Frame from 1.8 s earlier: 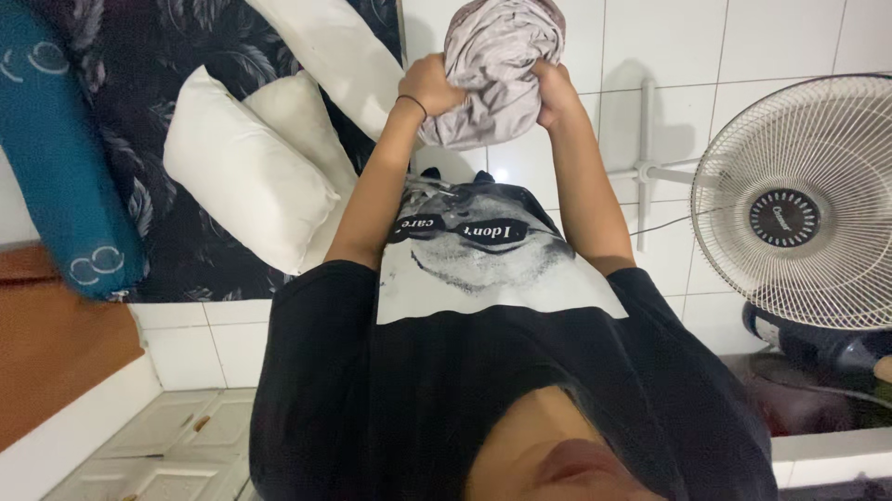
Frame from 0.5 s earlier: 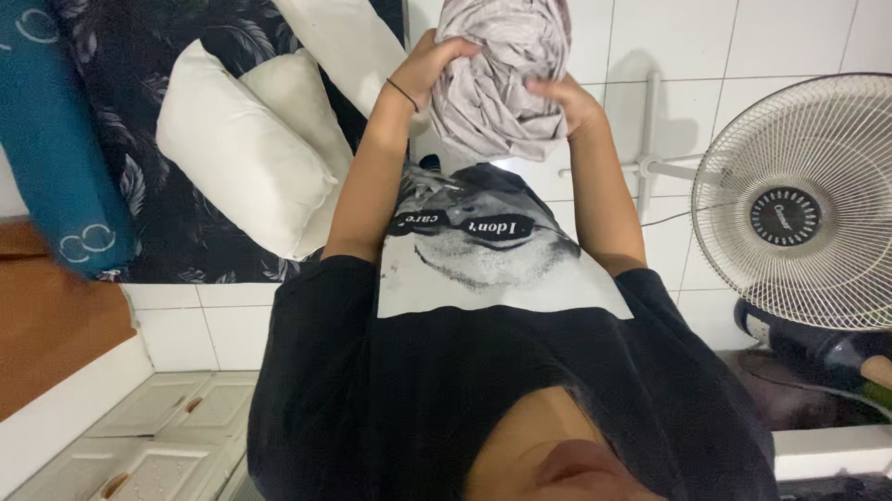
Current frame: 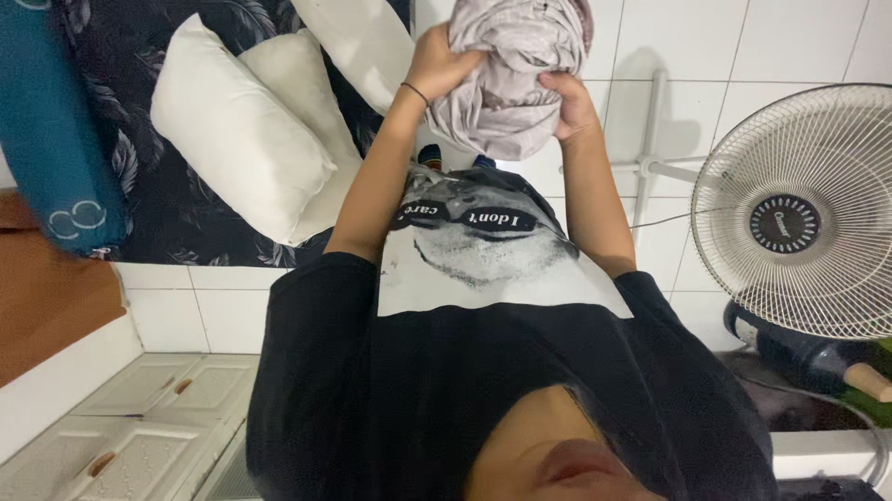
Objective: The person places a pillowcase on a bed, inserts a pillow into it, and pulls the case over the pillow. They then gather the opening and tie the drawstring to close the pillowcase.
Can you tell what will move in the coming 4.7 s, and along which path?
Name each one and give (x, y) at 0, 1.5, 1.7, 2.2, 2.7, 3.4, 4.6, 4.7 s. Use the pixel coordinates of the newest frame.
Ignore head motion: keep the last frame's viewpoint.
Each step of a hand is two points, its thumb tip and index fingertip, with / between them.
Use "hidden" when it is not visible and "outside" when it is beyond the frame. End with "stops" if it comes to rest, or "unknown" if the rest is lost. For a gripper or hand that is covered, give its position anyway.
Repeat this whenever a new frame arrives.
mauve patterned pillowcase: (511, 75) (469, 101) (463, 106) (450, 102) (431, 108) (478, 44) (615, 77) (598, 76)
long white bolster pillow: (360, 42) (360, 42) (360, 42) (360, 42) (360, 42) outside (516, 74) (499, 63)
left hand: (482, 49)/(474, 31) (462, 142)/(447, 117) (452, 137)/(441, 114) (433, 114)/(426, 96) (417, 122)/(406, 112) (454, 76)/(429, 74) (573, 42)/(621, 3) (548, 46)/(591, 11)
right hand: (545, 82)/(524, 65) (480, 93)/(467, 80) (461, 111)/(459, 100) (447, 117)/(450, 110) (425, 115)/(431, 109) (473, 63)/(474, 63) (619, 68)/(634, 82) (614, 66)/(628, 82)

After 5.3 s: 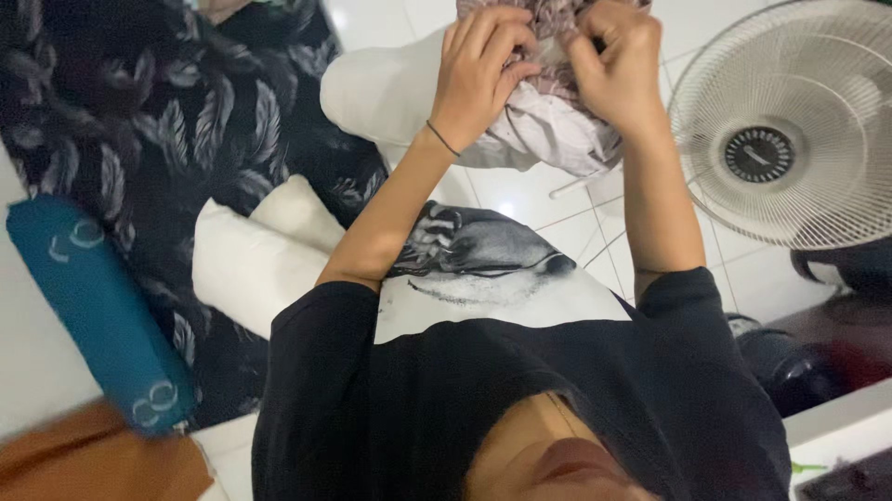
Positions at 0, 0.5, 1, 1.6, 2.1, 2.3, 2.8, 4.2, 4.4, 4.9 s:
mauve patterned pillowcase: (546, 86) (481, 74) (471, 95) (468, 92) (451, 93) (450, 94) (438, 101) (457, 77) (461, 78) (477, 82)
long white bolster pillow: (390, 95) (427, 149) (456, 191) (445, 108) (423, 104) (419, 109) (414, 116) (429, 111) (427, 115) hidden
left hand: (535, 67)/(527, 43) (473, 106)/(466, 71) (457, 123)/(455, 102) (428, 87)/(431, 80) (403, 62)/(400, 56) (398, 72)/(393, 64) (400, 89)/(398, 83) (407, 56)/(403, 58) (413, 52)/(410, 45) (407, 72)/(405, 50)
right hand: (573, 37)/(587, 47) (483, 87)/(500, 87) (463, 122)/(480, 116) (482, 150)/(475, 134) (514, 130)/(509, 124) (523, 67)/(520, 58) (490, 61)/(503, 62) (449, 131)/(450, 109) (434, 147)/(423, 117) (448, 172)/(439, 160)

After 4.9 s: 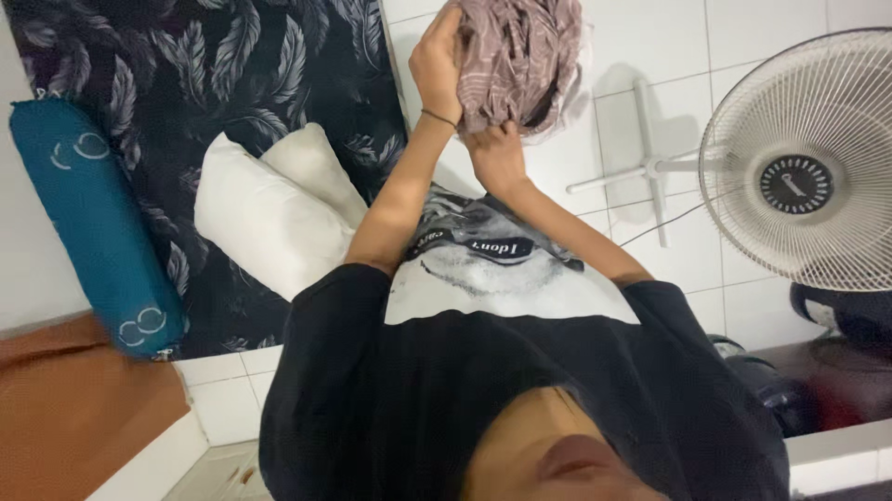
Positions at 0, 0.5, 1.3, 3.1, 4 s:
mauve patterned pillowcase: (519, 63) (506, 109) (502, 115) (452, 57) (431, 93)
long white bolster pillow: hidden hidden (473, 114) hidden (423, 136)
left hand: (447, 40)/(450, 16) (473, 73)/(472, 56) (449, 88)/(462, 82) unknown
right hand: (471, 153)/(464, 139) (496, 41)/(529, 33) (532, 80)/(542, 73) (486, 112)/(487, 106) (461, 30)/(474, 45)

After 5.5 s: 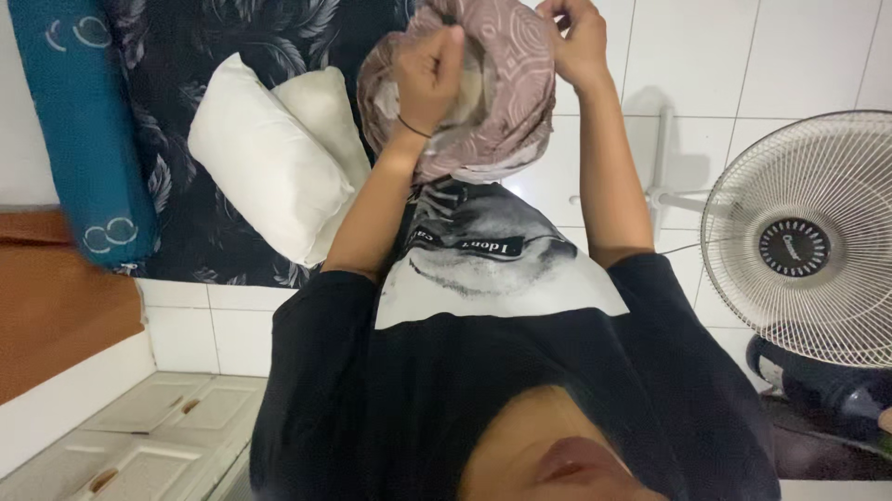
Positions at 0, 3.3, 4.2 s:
mauve patterned pillowcase: (491, 86) (449, 50) (469, 81)
long white bolster pillow: (463, 100) (480, 124) (485, 143)
left hand: (458, 34)/(444, 64) (441, 12)/outside outside/(443, 8)
right hand: (539, 16)/(546, 16) (482, 59)/(490, 40) (513, 27)/(508, 39)

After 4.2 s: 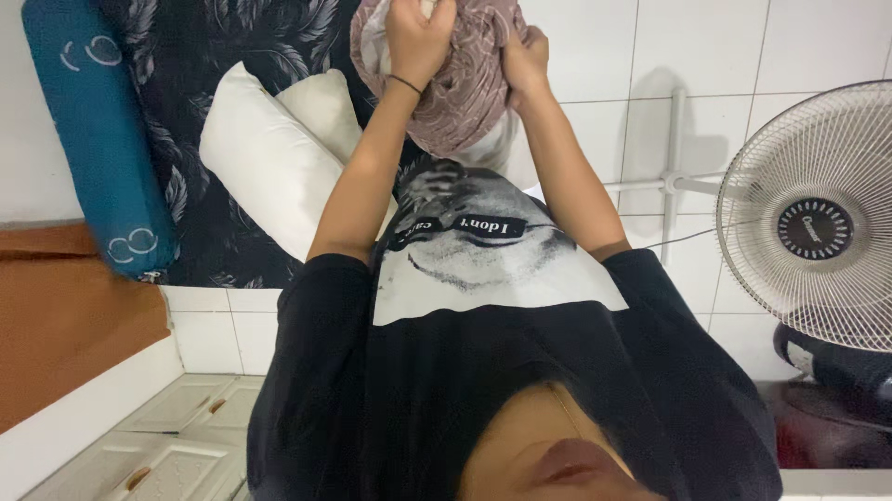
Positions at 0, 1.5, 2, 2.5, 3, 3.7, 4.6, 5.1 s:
mauve patterned pillowcase: (463, 77) (487, 84) (484, 70) (489, 64) (497, 88) (502, 85) (510, 86) (490, 74)
long white bolster pillow: (481, 139) (502, 157) (519, 141) (472, 94) (476, 46) (530, 33) (543, 28) (498, 80)
left hand: outside/(430, 5) (446, 37)/(422, 48) outside/(413, 5) outside outside/(434, 3) outside (472, 35)/outside unknown
right hand: (506, 18)/(502, 31) (529, 46)/(532, 48) (550, 38)/(531, 47) (532, 42)/(551, 46) (553, 40)/(570, 40) (551, 53)/(577, 28) (581, 53)/(600, 24) unknown

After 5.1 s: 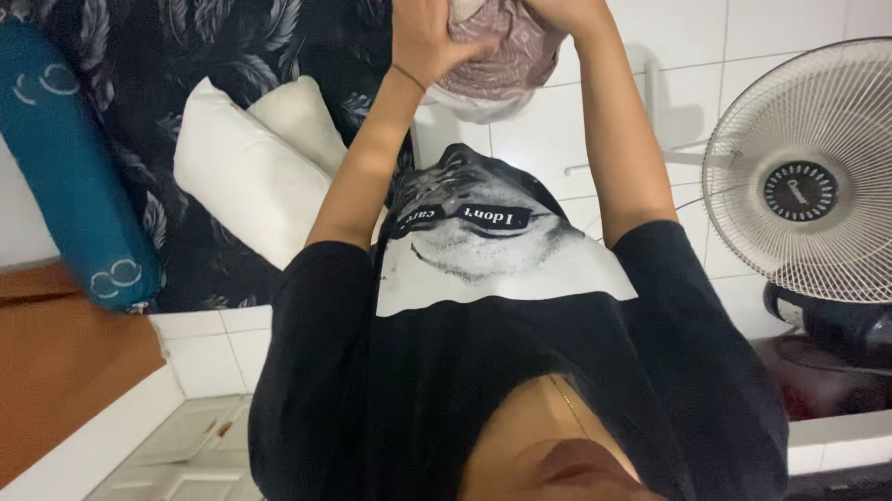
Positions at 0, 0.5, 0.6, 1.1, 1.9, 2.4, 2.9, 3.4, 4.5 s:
mauve patterned pillowcase: (475, 66) (456, 56) (448, 55) (449, 66) (459, 88) (466, 98) (448, 97) (459, 113) (461, 133)
long white bolster pillow: (483, 70) (452, 108) (452, 98) (338, 37) (395, 41) (396, 60) (404, 45) (442, 72) (474, 120)

